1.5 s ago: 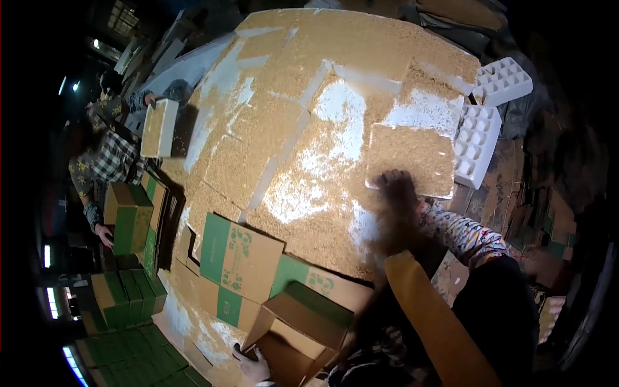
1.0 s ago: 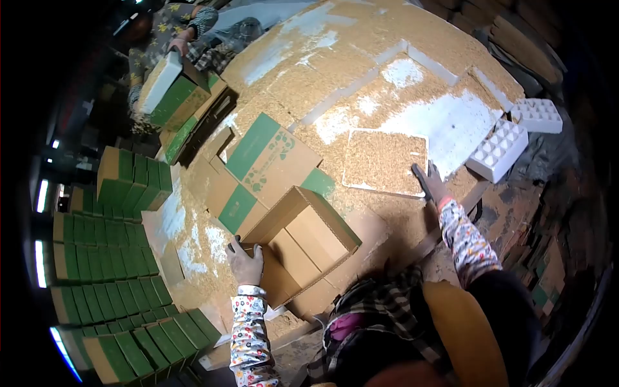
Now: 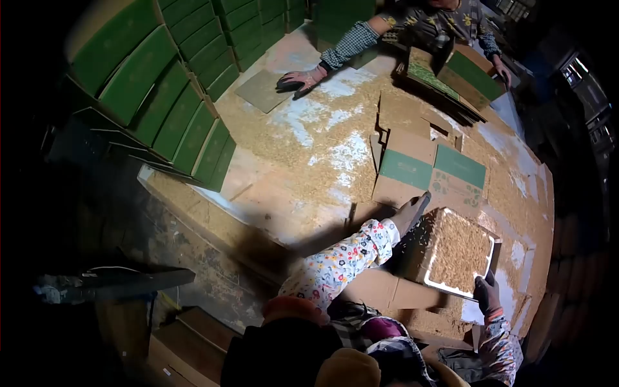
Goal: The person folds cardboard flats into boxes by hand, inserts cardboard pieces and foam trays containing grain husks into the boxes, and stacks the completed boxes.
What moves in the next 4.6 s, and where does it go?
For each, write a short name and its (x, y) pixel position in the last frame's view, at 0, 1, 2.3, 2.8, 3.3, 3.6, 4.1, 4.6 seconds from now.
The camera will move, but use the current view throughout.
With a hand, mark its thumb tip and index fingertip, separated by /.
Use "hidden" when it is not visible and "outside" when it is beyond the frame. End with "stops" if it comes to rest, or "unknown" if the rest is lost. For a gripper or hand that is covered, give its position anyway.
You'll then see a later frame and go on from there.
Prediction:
green and brown cardboard box: (435, 252) (454, 256) (439, 258) (435, 234) hidden hidden (72, 59) (118, 40)
plain cardboard insert sheet: hidden hidden (447, 257) (431, 211) hidden hidden hidden hidden
stack of green boxes: (155, 106) (155, 106) (155, 106) (155, 106) (155, 106) (155, 106) (155, 106) (166, 88)
left hand: (423, 195)/(422, 197) (392, 116)/(389, 112) (437, 249)/(428, 230) (353, 235)/(348, 223) unknown
right hand: (479, 279)/(479, 272) (487, 273)/(485, 277) (470, 268)/(469, 252) (463, 265)/(461, 249) unknown

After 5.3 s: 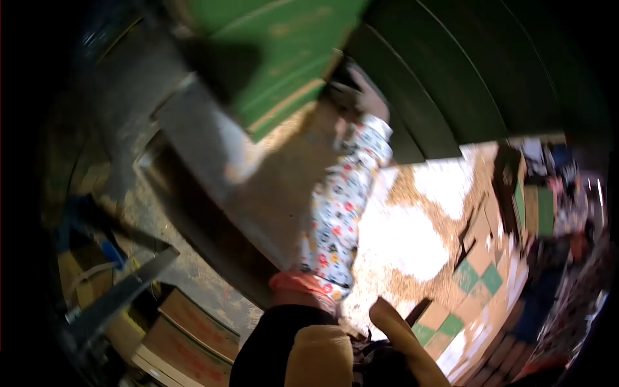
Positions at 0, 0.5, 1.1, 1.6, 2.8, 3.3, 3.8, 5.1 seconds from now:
stack of green boxes: (271, 58) (526, 235) stops
green and brown cardboard box: hidden outside (455, 367) (460, 365) (468, 374) (471, 381) outside (459, 366)
left hand: (350, 73)/(329, 85) (357, 241)/(346, 219) (432, 330)/(430, 314) (437, 342)/(434, 330) (468, 385)/(468, 379) outside/(469, 386) (466, 381)/(481, 376) (467, 356)/(478, 348)

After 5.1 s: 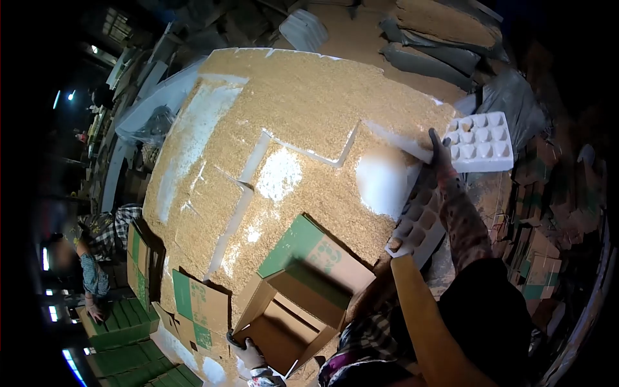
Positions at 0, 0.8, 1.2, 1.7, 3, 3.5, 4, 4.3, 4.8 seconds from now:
green and brown cardboard box: (288, 321) (304, 336) (299, 318) (295, 298) (277, 330) (288, 304) (255, 373) outside outside
white foam tray of husks: (404, 121) (262, 316) (253, 330) (303, 288) hidden hidden hidden hidden hidden
plain cardboard insert sheet: hidden hidden hidden hidden (277, 329) (295, 299) (259, 377) outside outside
green and brown cardboard box: hidden hidden hidden hidden hidden hidden (276, 333) (276, 333) (266, 345)
left hand: (249, 342)/(229, 330) (232, 318)/(224, 304) (231, 313)/(230, 307) (206, 352)/(204, 356) (273, 350)/(247, 342) (276, 325)/(257, 325) (308, 364)/(310, 359) (300, 365)/(290, 360) (248, 382)/(243, 382)
right hand: (434, 130)/(434, 129) (298, 316)/(281, 301) (269, 347)/(257, 333) (319, 295)/(320, 290) (304, 342)/(279, 320) (314, 292)/(314, 264) (263, 365)/(263, 337) (272, 369)/(264, 351) (327, 283)/(323, 263)

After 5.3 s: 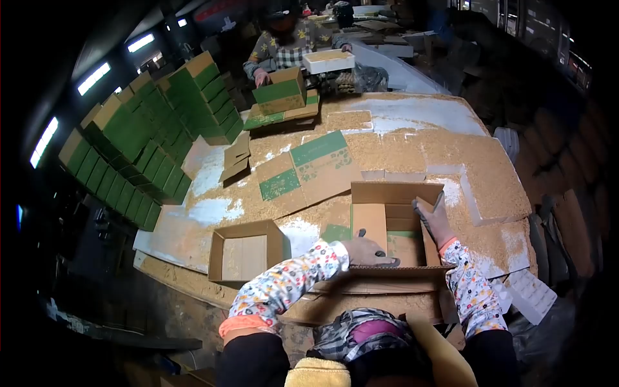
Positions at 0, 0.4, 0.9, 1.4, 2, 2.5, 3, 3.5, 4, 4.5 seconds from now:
green and brown cardboard box: (397, 232) (400, 243) (407, 231) (381, 238) (384, 234) (395, 255) (393, 240) (396, 240) (395, 225) (420, 226)
white foam tray of husks: hidden hidden (489, 195) (489, 195) (481, 195) (403, 210) (395, 234) stops
plain cardboard insert sheet: hidden hidden hidden hidden hidden (234, 170) (234, 170) (241, 169) (358, 136) (424, 169)
left hand: (391, 265)/(384, 259) (377, 237)/(350, 215) (346, 267)/(358, 253) (336, 224)/(337, 202) (342, 212)/(343, 201) (363, 195)/(364, 193) (259, 178)/(258, 177) (238, 164)/(238, 165) (333, 146)/(323, 141) (405, 170)/(403, 164)
right hand: (417, 205)/(437, 191) (422, 223)/(430, 195) (450, 222)/(443, 216) (484, 214)/(489, 225) (487, 218)/(485, 213) (441, 231)/(436, 213) (437, 235)/(444, 228) (436, 229)/(442, 224) (422, 226)/(429, 220) (447, 180)/(450, 158)

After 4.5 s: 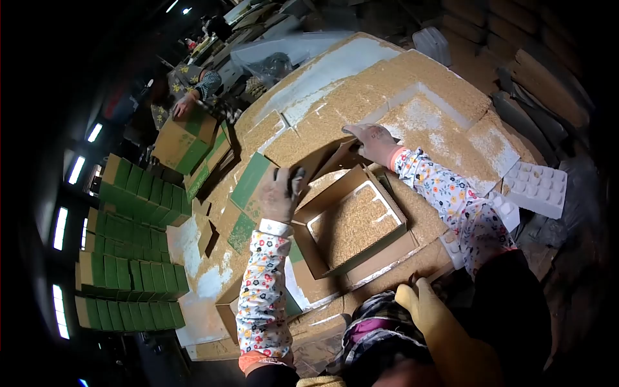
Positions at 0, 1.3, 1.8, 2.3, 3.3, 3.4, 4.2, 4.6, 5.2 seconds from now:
green and brown cardboard box: (348, 223) (349, 225) (292, 255) (232, 312) hidden hidden hidden (235, 308) (235, 308)
plain cardboard insert sheet: (319, 161) (349, 223) (310, 240) (224, 318) hidden hidden hidden hidden hidden
plain cardboard insert sheet: (346, 150) (405, 150) stops
green and brown cardboard box: hidden hidden hidden (310, 257) (365, 222) (367, 241) (366, 232) (357, 241) (364, 235)
left hand: (297, 179)/(291, 175) (332, 238)/(312, 235) (217, 344)/(220, 335) (288, 341)/(290, 339) (301, 246)/(298, 252) (355, 268)/(357, 262) (326, 253)/(330, 247) (303, 238)/(289, 226) (311, 241)/(304, 227)
right hand: (361, 145)/(349, 121) (367, 209)/(370, 186) (325, 247)/(321, 245) (254, 304)/(268, 285) (378, 163)/(397, 145) (353, 194)/(375, 162) (392, 208)/(389, 193) (374, 223)/(382, 196) (457, 104)/(468, 109)

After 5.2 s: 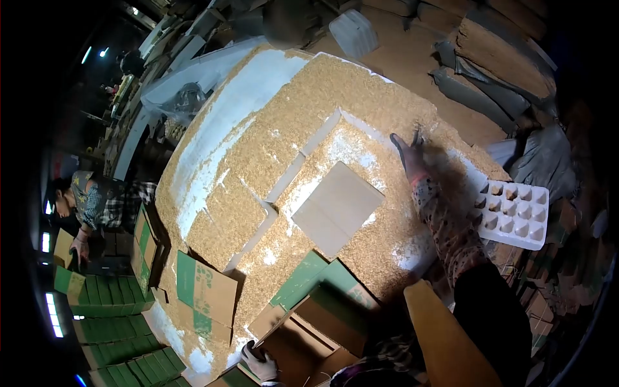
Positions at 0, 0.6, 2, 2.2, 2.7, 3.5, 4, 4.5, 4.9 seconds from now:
plain cardboard insert sheet: (338, 208) (338, 208) (338, 208) (335, 206) (283, 302) (311, 318) (257, 372) outside outside
green and brown cardboard box: (311, 339) (307, 346) (294, 333) (300, 323) (294, 363) (305, 324) (270, 375) outside outside
white foam tray of husks: (387, 111) (385, 104) (303, 319) (313, 326) (313, 326) hidden hidden hidden hidden
flat green and brown carton: hidden hidden hidden hidden hidden (278, 368) (278, 368) (278, 368) (295, 355)
left hand: (263, 353)/(251, 343) (266, 355)/(250, 346) (253, 339)/(244, 334) (255, 335)/(246, 332) (233, 337)/(233, 329) (296, 334)/(279, 333) outside outside (290, 376)/(270, 375)
right hand: (398, 134)/(414, 131) (407, 123)/(403, 125) (319, 326)/(309, 298) (344, 232)/(329, 215) (306, 333)/(296, 333) (326, 289)/(324, 260) (296, 350)/(290, 345) outside/(222, 385) (340, 329)/(352, 308)

